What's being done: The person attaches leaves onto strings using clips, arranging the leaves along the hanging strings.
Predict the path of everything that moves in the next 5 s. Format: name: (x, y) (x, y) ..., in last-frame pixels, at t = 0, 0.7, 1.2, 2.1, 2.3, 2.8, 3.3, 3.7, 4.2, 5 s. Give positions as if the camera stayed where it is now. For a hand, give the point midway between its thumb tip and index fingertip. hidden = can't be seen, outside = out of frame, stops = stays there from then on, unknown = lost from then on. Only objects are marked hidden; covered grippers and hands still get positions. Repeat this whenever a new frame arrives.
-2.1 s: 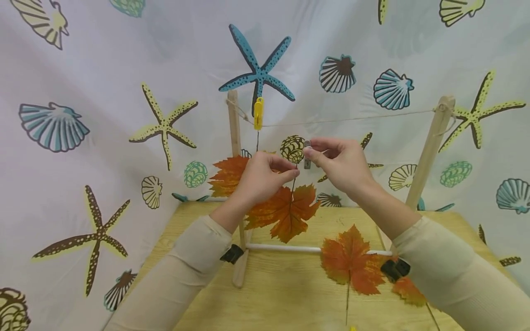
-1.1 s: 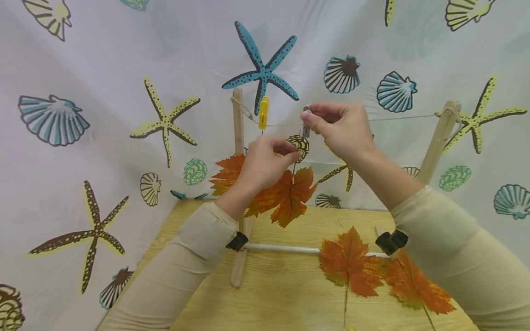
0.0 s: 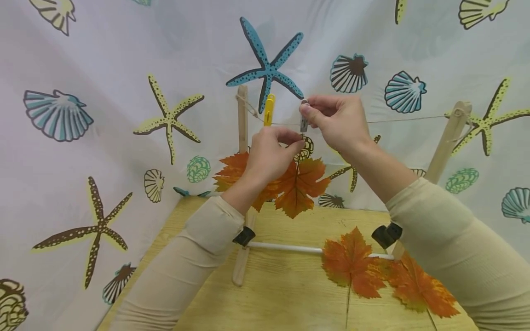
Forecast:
orange maple leaf: (297, 185) (291, 187) (304, 193) (305, 189) stops
gray clothespin: (304, 117) (306, 125) stops
left hand: (286, 144) (285, 148) (285, 152) (287, 171) (288, 176) (289, 184) (290, 189) (286, 195) (289, 203) (285, 218)
right hand: (284, 112) (286, 121) (292, 124) (300, 142) (299, 153) (299, 171) (298, 186) (295, 197) (295, 213) (294, 236)

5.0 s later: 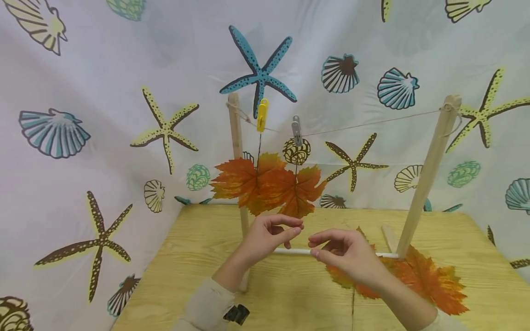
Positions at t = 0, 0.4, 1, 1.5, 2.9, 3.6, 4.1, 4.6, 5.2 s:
left hand: (284, 221) (285, 226) (290, 228) (295, 234) (314, 259) (319, 272) (326, 285) (337, 293) (338, 297)
right hand: (293, 238) (293, 248) (294, 253) (295, 259) (305, 276) (317, 289) (323, 295) (334, 304) (346, 317)

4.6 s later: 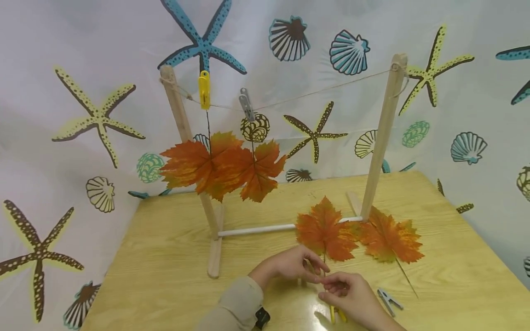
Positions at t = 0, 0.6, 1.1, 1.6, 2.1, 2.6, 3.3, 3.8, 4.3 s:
orange maple leaf: (325, 231) (325, 231) (325, 231) (325, 231) (323, 227) (306, 228) (295, 230) (275, 238) (276, 266)
yellow clothespin: (336, 314) (337, 307) (338, 305) (338, 306) (336, 306) (326, 306) (315, 311) (315, 315) (320, 309)
left hand: (305, 265) (306, 268) (306, 260) (305, 259) (306, 259) (304, 260) (306, 254) (307, 250) (305, 239)
right hand: (301, 276) (313, 285) (318, 296) (316, 298) (315, 301) (311, 297) (304, 287) (302, 288) (303, 282)

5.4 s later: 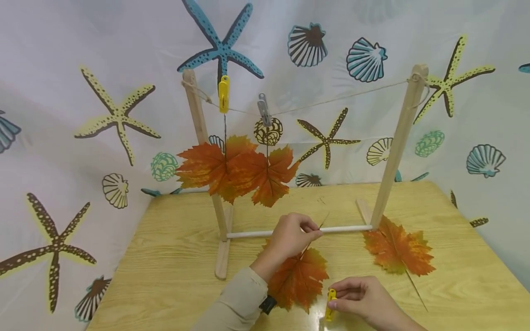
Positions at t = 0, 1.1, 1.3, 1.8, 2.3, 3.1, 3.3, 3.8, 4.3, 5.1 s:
orange maple leaf: (296, 275) (304, 257) (304, 255) (305, 243) (308, 230) (314, 217) (313, 212) (316, 198) (315, 191) (315, 179)
yellow clothespin: (330, 304) (325, 266) (324, 259) (325, 243) (329, 225) (333, 205) (332, 197) (329, 180) (330, 169) (328, 136)
left hand: (302, 226) (297, 207) (297, 206) (297, 199) (302, 188) (308, 172) (306, 167) (303, 153) (302, 144) (299, 133)
right hand: (310, 280) (306, 247) (305, 241) (306, 228) (309, 212) (312, 194) (312, 186) (309, 169) (309, 160) (311, 132)

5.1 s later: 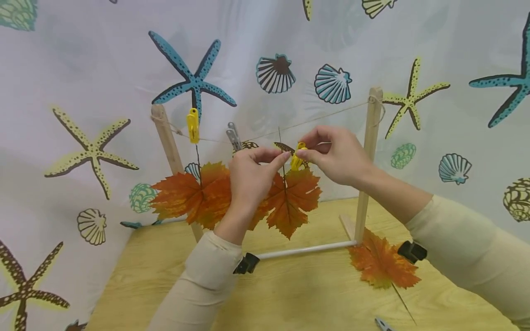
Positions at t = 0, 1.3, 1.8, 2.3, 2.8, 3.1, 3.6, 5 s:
yellow clothespin: (298, 156) (278, 121) (279, 126) (282, 136) stops
left hand: (271, 154) (268, 149) (268, 153) (266, 161) (270, 166) (274, 171) (275, 187) (287, 231)
right hand: (282, 153) (259, 119) (258, 123) (261, 130) (269, 129) (273, 138) (282, 167) (299, 236)

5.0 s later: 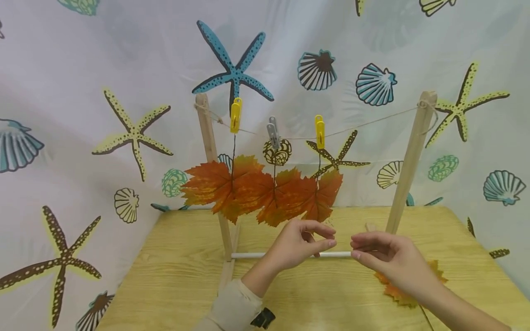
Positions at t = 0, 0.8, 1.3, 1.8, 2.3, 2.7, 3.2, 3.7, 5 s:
left hand: (316, 232) (317, 245) (319, 252) (322, 256) (328, 258) (334, 263) (342, 270) (360, 273) (407, 289)
right hand: (330, 238) (329, 257) (330, 265) (334, 273) (341, 276) (346, 279) (356, 289) (374, 302) (394, 323)

